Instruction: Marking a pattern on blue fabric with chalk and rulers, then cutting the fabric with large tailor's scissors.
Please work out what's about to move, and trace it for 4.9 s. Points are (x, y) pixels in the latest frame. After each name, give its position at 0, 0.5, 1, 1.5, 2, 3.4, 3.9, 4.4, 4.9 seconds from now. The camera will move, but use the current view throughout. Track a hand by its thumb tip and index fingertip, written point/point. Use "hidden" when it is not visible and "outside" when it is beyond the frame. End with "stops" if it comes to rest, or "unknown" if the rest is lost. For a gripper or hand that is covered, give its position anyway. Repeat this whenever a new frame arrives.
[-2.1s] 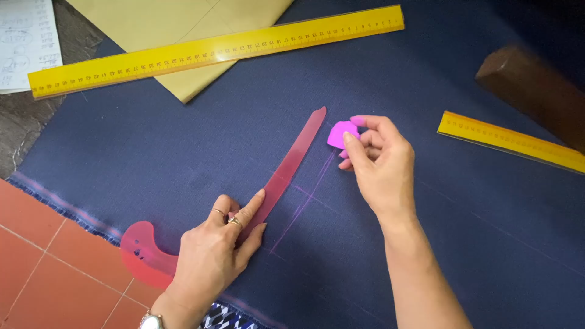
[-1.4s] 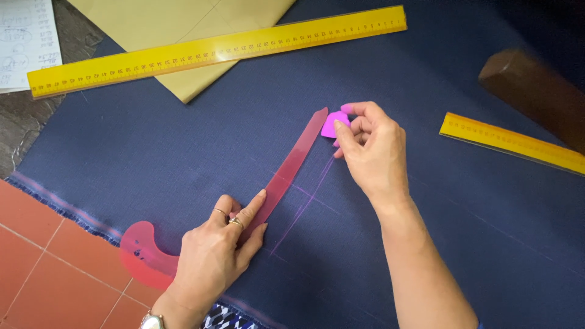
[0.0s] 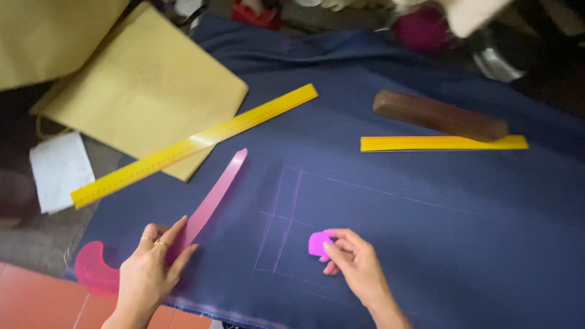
pink curved ruler: (181, 241) (171, 215) (159, 214) (159, 215) (163, 218) stops
magenta tailor's chalk: (319, 243) (291, 235) (267, 234) (274, 238) (326, 260) (365, 244) (344, 235) (445, 212) (488, 212)
long yellow ruler: (201, 142) (201, 142) (201, 142) (201, 142) (201, 142) (182, 126) (201, 141) (326, 196) (373, 192)
left hand: (195, 248)/(183, 218) (184, 218)/(179, 191) (168, 223)/(160, 196) (166, 222)/(161, 195) (291, 182)/(294, 170) (187, 131)/(172, 124) (241, 156)/(219, 140) (234, 175)/(225, 175) (271, 168)/(263, 163)
right hand: (326, 245)/(321, 236) (297, 237)/(295, 229) (272, 237)/(274, 229) (280, 240)/(279, 235) (333, 265)/(330, 262) (373, 249)/(368, 247) (350, 241)/(346, 235) (450, 219)/(449, 215) (493, 217)/(499, 216)

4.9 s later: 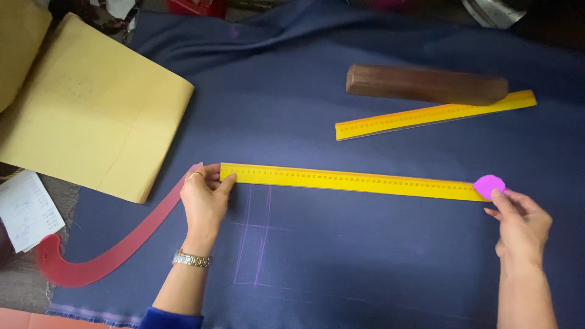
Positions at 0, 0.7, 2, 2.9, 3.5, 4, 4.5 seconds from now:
magenta tailor's chalk: (489, 186) (491, 191) (483, 176) (259, 161) (482, 188) (492, 187) (492, 301)
long yellow ruler: (355, 182) (357, 184) (354, 183) (351, 186) (350, 182) (358, 179) (338, 285)
left hand: (233, 176)/(224, 171) (235, 174)/(222, 171) (235, 174)/(222, 171) (286, 209)/(286, 185) (229, 173)/(218, 173) (223, 170)/(220, 171) (197, 271)/(187, 282)
right hand: (495, 192)/(502, 190) (497, 196)/(504, 198) (490, 184)/(497, 181) (260, 161)/(262, 160) (487, 191)/(494, 189) (495, 190)/(506, 187) (502, 307)/(506, 305)

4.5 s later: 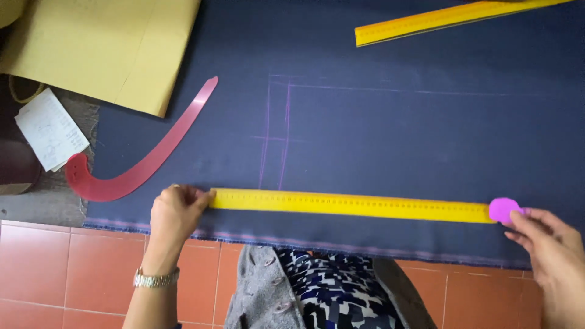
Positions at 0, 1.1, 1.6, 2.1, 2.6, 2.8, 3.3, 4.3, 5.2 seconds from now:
magenta tailor's chalk: (504, 210) (496, 231) (497, 231) (498, 232) (496, 220) (352, 189) (264, 192) (401, 67) (276, 102)
long yellow ruler: (352, 205) (344, 218) (344, 218) (343, 219) (343, 219) (350, 219) (335, 218) (269, 142) (184, 107)
left hand: (213, 193)/(203, 204) (209, 203)/(201, 213) (208, 204)/(201, 214) (209, 201)/(202, 212) (209, 202)/(199, 210) (233, 215)/(221, 202) (297, 240)/(303, 211) (239, 180)/(228, 174) (176, 173)/(164, 161)
right hand: (514, 214)/(517, 213) (505, 235)/(510, 236) (504, 235)/(509, 236) (504, 236)/(509, 236) (503, 225)/(512, 222) (350, 193)/(356, 186) (260, 189)/(271, 191) (414, 69)/(415, 64) (280, 102)/(284, 102)

